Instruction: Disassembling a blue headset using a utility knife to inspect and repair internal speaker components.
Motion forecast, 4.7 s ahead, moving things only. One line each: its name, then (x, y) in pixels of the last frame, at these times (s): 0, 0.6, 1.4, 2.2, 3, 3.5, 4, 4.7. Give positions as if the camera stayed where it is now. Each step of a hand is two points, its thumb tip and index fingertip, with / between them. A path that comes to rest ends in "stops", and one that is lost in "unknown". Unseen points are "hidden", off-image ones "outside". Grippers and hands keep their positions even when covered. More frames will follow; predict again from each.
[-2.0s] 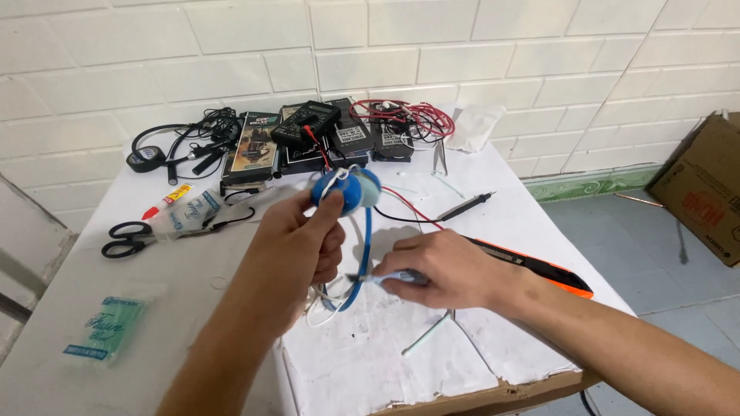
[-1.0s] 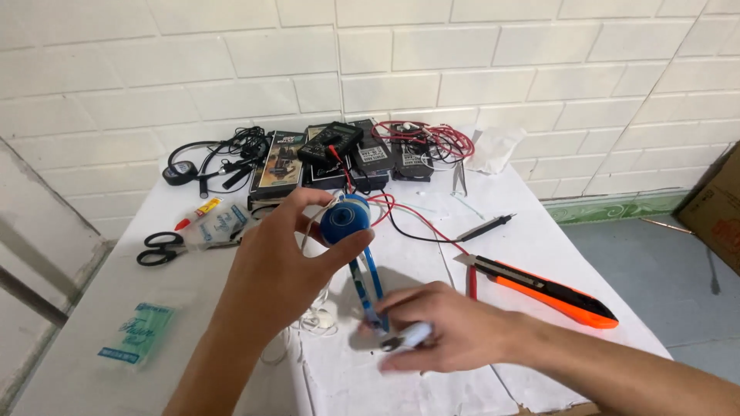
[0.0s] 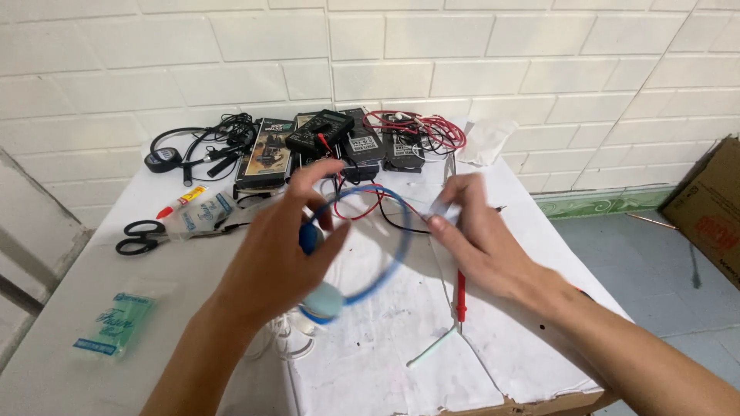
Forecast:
blue headset: (353, 252) (354, 247) (346, 261) (347, 301) (361, 257) (360, 249) (359, 248) (365, 250)
light blue utility knife: (439, 213) (403, 211) (403, 285) (398, 269) (401, 265) (425, 264) (408, 262) (424, 260)
left hand: (348, 231)/(344, 172) (363, 234)/(369, 170) (343, 263)/(343, 193) (345, 364)/(345, 244) (335, 307)/(375, 206) (338, 294)/(375, 192) (348, 294)/(371, 183) (350, 295)/(380, 187)
right hand: (436, 217)/(444, 204) (422, 229)/(399, 207) (398, 299)/(378, 282) (406, 281)/(388, 265) (400, 278)/(384, 266) (403, 269)/(392, 264) (413, 268)/(383, 254) (422, 266)/(383, 247)

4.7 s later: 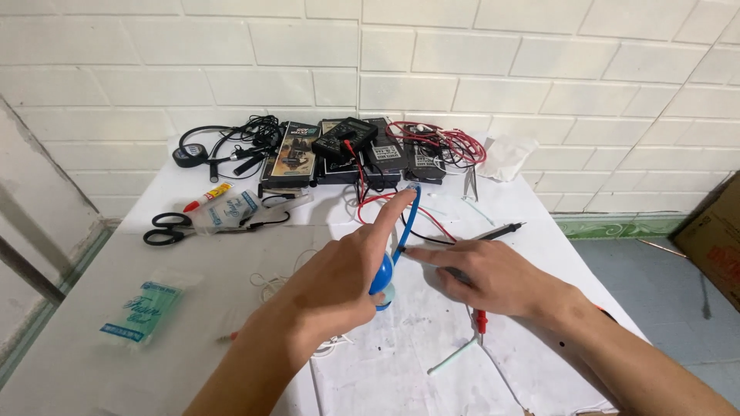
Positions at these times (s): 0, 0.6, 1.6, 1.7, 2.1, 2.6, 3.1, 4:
blue headset: (393, 254) (389, 255) (384, 265) (376, 261) (360, 189) (471, 142) (417, 183) (363, 216)
light blue utility knife: (451, 268) (443, 263) (452, 286) (446, 287) (437, 280) stops
round speaker with pale green ear pad: hidden hidden hidden hidden (402, 237) (486, 195) (444, 232) (415, 274)
round speaker with pale green ear pad: hidden hidden hidden hidden (338, 239) (444, 170) (382, 229) hidden
tangled white cable: (295, 312) (295, 312) (295, 312) (295, 312) (295, 312) (347, 290) (312, 302) (312, 302)
left hand: (376, 298)/(411, 195) (376, 300)/(404, 193) (371, 322)/(387, 222) (366, 332)/(364, 219) (359, 265)/(316, 177) (370, 290)/(383, 259) (364, 265)/(346, 201) (418, 303)/(424, 251)
right hand: (444, 275)/(405, 254) (434, 267)/(401, 246) (456, 297)/(440, 288) (448, 296)/(429, 288) (437, 291)/(396, 228) (510, 188)/(471, 182) (455, 241)/(429, 219) (431, 274)/(410, 258)

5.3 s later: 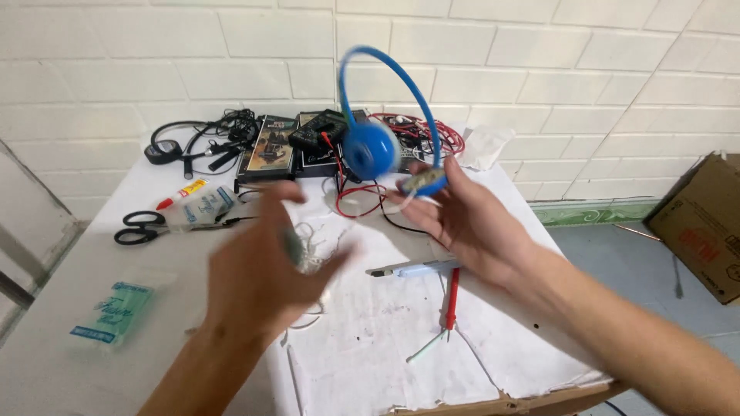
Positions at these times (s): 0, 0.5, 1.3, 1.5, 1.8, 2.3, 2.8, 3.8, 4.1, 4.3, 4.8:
blue headset: (390, 129) (353, 177) (320, 267) stops
orange and black utility knife: (533, 283) (533, 283) (533, 283) (533, 283) (533, 283) (516, 275) (532, 186) (475, 190) (472, 197) stops
round speaker with pale green ear pad: (294, 246) (209, 264) (94, 288) (78, 265) (125, 219) (261, 273) (249, 269) (222, 286) (214, 292) stops
round speaker with pale green ear pad: (388, 146) (341, 186) (288, 293) stops
tangled white cable: (303, 283) (272, 269) (183, 291) stops
green cotton swab: (427, 346) (427, 346) (427, 346) (427, 346) (414, 352) hidden hidden hidden hidden hidden (387, 198)
left hand: (357, 248)/(301, 205) (260, 307)/(257, 287) (151, 305)/(106, 289) (141, 264)/(98, 258) (152, 198)/(159, 200) (297, 275)/(269, 291) (292, 250)/(267, 259) (261, 270)/(252, 259) (254, 274)/(244, 264) stops
right hand: (448, 160)/(410, 168) (391, 189)/(394, 178) (397, 288)/(392, 283) (452, 350)/(442, 330) (419, 351)/(424, 348) (539, 280)/(535, 264) (527, 196)/(539, 197) (462, 181)/(464, 187) (425, 183)/(422, 178) (410, 186)/(423, 184) (396, 210)/(413, 200)

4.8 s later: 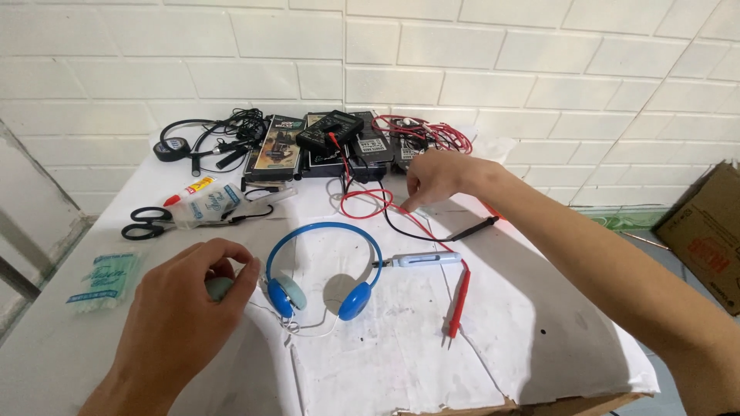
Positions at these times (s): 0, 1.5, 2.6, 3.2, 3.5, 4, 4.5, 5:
blue headset: (324, 268) (316, 269) (309, 277) (307, 273) (309, 267) (308, 256) (292, 253) (296, 255)
round speaker with pale green ear pad: (220, 288) (247, 283) hidden hidden hidden hidden hidden hidden
round speaker with pale green ear pad: (293, 292) (293, 292) (274, 281) (277, 277) (278, 271) (276, 269) (274, 268) (284, 233)
red multimeter probe: (459, 304) (470, 303) (430, 302) stops
left hand: (257, 272)/(251, 259) (298, 289)/(257, 266) (270, 299)/(259, 259) (285, 302)/(254, 271) (287, 294)/(264, 261) (286, 290)/(258, 270) (299, 287)/(262, 272) (267, 293)/(254, 266)
right hand: (402, 212)/(419, 203) (461, 302)/(484, 301) (304, 294)/(300, 261) (283, 287)/(280, 267) (281, 289)/(278, 273) (273, 268)/(306, 275) (284, 267)/(303, 284) (284, 225)/(288, 230)

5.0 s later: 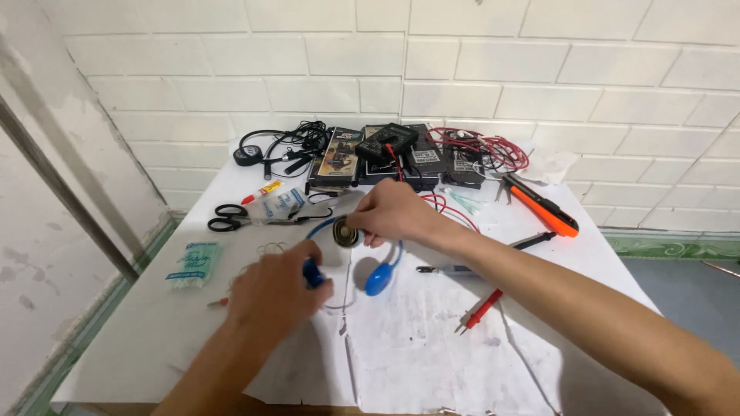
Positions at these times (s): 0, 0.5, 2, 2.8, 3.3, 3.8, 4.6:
blue headset: (353, 254) (338, 250) stops
round speaker with pale green ear pad: hidden hidden (444, 246) (486, 312) (494, 328) (478, 311) (486, 335)
round speaker with pale green ear pad: (346, 232) (416, 246) hidden (422, 244) stops
green cotton swab: (462, 201) (462, 201) (497, 217) (548, 205) (576, 225) (564, 216) (549, 213)
left hand: (327, 286)/(317, 261) (306, 257)/(287, 226) (468, 245)/(454, 229) (506, 321)/(529, 235) (495, 336)/(538, 250) (482, 317)/(502, 254) (487, 342)/(534, 283)
right hand: (346, 225)/(348, 231) (421, 234)/(418, 240) (498, 220)/(502, 213) (553, 185)/(549, 180) (575, 194)/(584, 225) (561, 189)/(559, 196) (549, 187)/(542, 198)

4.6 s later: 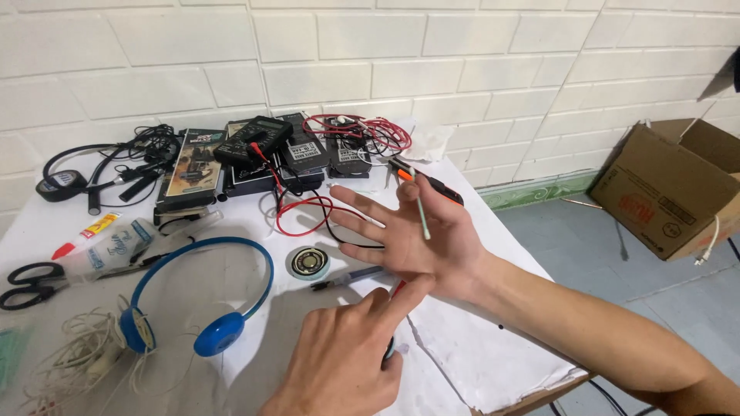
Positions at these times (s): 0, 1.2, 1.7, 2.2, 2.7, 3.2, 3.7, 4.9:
round speaker with pale green ear pad: (388, 350) (313, 281) (344, 260) (343, 254) (349, 253) (332, 249) (335, 262) (332, 265)
green cotton swab: (420, 208) (400, 200) (369, 227) (376, 225) (366, 226) (355, 227) (352, 240) (362, 223)
left hand: (391, 356)/(426, 279) (352, 249)/(358, 264) (370, 269)/(339, 224) (361, 258)/(333, 220) (377, 272)/(361, 234) (342, 269)/(325, 225) (343, 286)/(347, 255) (342, 295)/(327, 222)
right hand: (416, 178)/(410, 193) (409, 174)/(399, 185) (370, 225)/(364, 215) (367, 238)/(369, 235) (359, 238)/(356, 233) (347, 245)/(344, 235) (352, 251)/(348, 245) (356, 224)/(356, 237)

